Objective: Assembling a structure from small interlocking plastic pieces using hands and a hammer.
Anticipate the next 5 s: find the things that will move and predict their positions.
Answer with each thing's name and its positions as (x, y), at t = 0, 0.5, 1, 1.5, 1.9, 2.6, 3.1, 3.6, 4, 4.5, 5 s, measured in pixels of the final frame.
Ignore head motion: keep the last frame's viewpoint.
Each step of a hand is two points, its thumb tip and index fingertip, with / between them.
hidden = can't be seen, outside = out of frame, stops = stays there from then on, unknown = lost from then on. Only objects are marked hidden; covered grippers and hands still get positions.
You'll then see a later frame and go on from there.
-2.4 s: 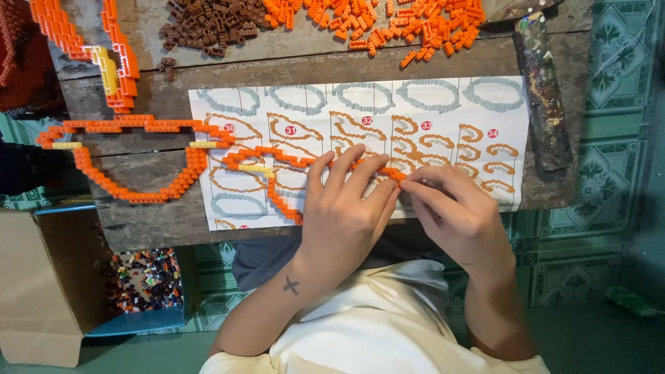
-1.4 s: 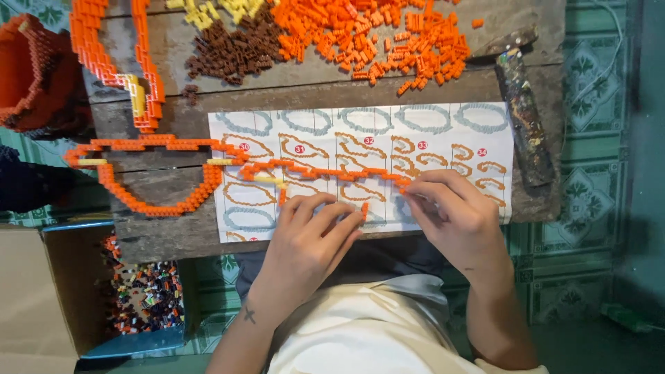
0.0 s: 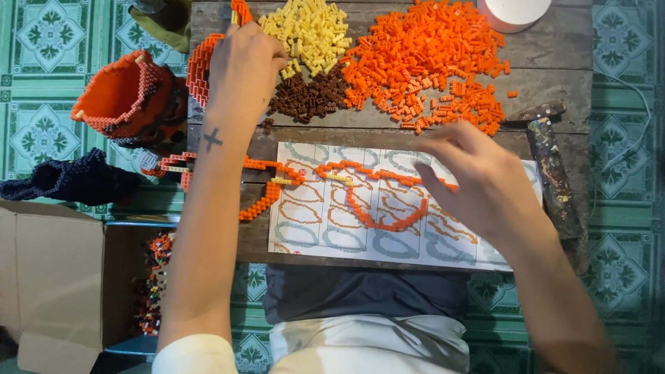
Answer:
small yellow brick piece: hidden hidden hidden hidden hidden hidden hidden (414, 250) (413, 254) (401, 234) (405, 236)
left hand: (280, 59)/(280, 57) (274, 55)/(273, 50) (268, 57)/(273, 44) unknown
right hand: (421, 169)/(416, 147) (309, 57)/(304, 53) (313, 63)/(311, 61) (426, 143)/(425, 130) (485, 215)/(487, 202) (421, 257)/(423, 247) (448, 247)/(449, 237) (418, 256)/(417, 247) (416, 257)/(416, 247) (447, 239)/(443, 231) (416, 240)/(415, 233)

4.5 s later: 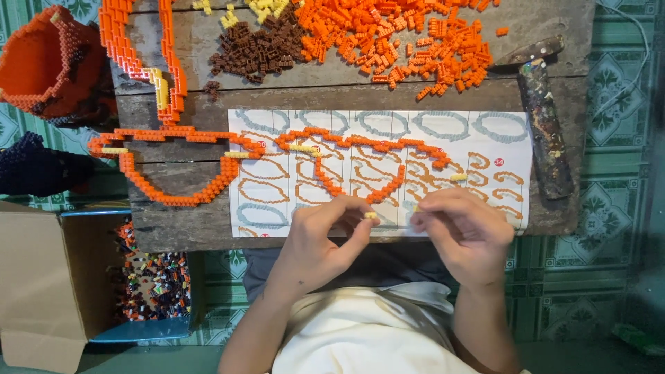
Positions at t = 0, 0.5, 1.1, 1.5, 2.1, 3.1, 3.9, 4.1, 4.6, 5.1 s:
small yellow brick strip: (458, 177) (458, 177) (458, 177) (458, 177) (458, 177) hidden (383, 204) stops
left hand: (373, 225)/(372, 218) (378, 224)/(374, 218) (375, 223)/(372, 219) (375, 221)/(373, 218) (376, 218)/(373, 212) (361, 219)/(363, 204) (371, 217)/(373, 209) stops
right hand: (423, 214)/(419, 206) (389, 218)/(387, 211) (386, 215)/(385, 208) (387, 215)/(387, 204) (384, 215)/(383, 208) (430, 202)/(431, 194) (386, 209)/(384, 210) stops

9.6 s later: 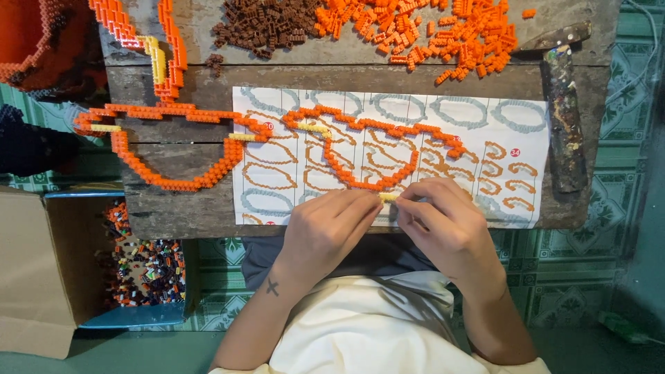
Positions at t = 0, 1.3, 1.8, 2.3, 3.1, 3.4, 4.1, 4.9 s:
small yellow brick piece: (387, 195) (392, 199) (399, 208) (408, 219) (399, 223) (398, 224) (398, 222) (437, 190)
left hand: (377, 207)/(381, 198) (388, 202)/(387, 194) (386, 202)/(394, 195) (397, 233)/(404, 222) (391, 234)/(393, 217) (392, 228)/(394, 216) (391, 233)/(396, 220) (413, 200)/(419, 185)
right hand: (398, 202)/(397, 204) (400, 205)/(397, 205) (400, 207)/(395, 202) (414, 226)/(412, 218) (409, 228)/(411, 221) (410, 225)/(410, 222) (407, 228)/(409, 221) (452, 191)/(448, 190)

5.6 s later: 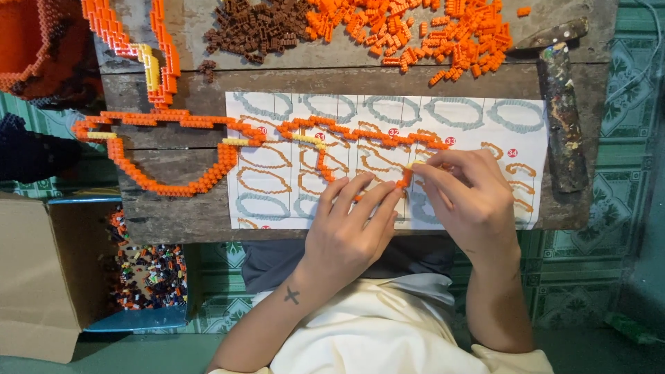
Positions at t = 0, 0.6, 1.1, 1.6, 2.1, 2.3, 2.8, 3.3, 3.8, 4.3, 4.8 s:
orange brick ring with yellow bars, stepped edge: (366, 156) (362, 156) (362, 155) (364, 156) (364, 156) (364, 155) (363, 156) (363, 156) (366, 156) (369, 170) (398, 183)
small yellow brick piece: (419, 164) (418, 161) (417, 161) (433, 163) (433, 163) (433, 163) (433, 163) (433, 163) (433, 163) (436, 180) (471, 179)
left hand: (396, 209)/(402, 192) (395, 209)/(400, 191) (395, 208)/(401, 191) (388, 211)/(395, 187) (425, 206)/(427, 168) (430, 208)/(427, 166) (429, 208)/(426, 165) (429, 208)/(427, 165) (431, 208)/(429, 165) (284, 170)/(291, 135) (300, 173)/(296, 147)
right hand: (421, 165)/(414, 163) (423, 163)/(412, 159) (420, 166)/(411, 160) (461, 174)/(456, 154) (450, 173)/(450, 160) (451, 174)/(450, 160) (449, 177)/(451, 163) (450, 178)/(452, 165) (452, 178)/(448, 167) (456, 181)/(481, 164) (497, 180)/(519, 164)

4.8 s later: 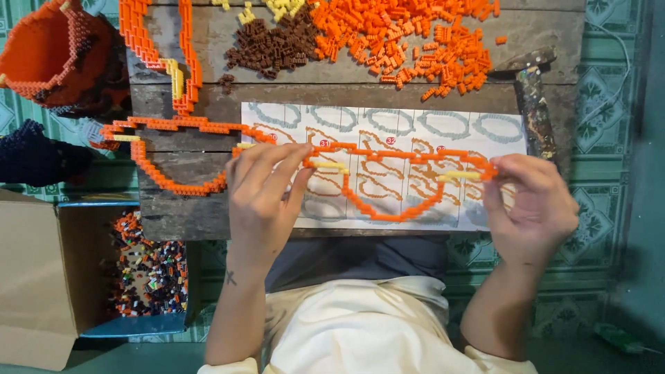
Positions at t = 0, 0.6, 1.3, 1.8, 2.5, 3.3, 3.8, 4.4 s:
orange brick ring with yellow bars, stepped edge: (397, 179) (449, 171) (458, 185) (405, 182) (465, 158) (392, 160) (314, 159) (336, 162)
orange brick ring with yellow bars, straight edge: (185, 153) (185, 153) (185, 151) (241, 157) (300, 161) (316, 159) stops
small yellow brick piece: (460, 176) (512, 175) (521, 202) (460, 196) (528, 191) (462, 196) (370, 191) (401, 189)
left hand: (309, 169)/(308, 144) (224, 185)/(183, 147) (223, 189)/(205, 182) (272, 203)/(255, 194) (318, 215)/(306, 203) (299, 184)/(275, 138) (267, 160)/(249, 128) (275, 159)/(245, 124)
right hand: (483, 180)/(501, 164) (542, 185)/(556, 176) (559, 214)/(577, 207) (477, 211)/(494, 190) (541, 212)/(559, 200) (479, 210)/(497, 203) (385, 206)/(396, 196) (415, 205)/(431, 194)

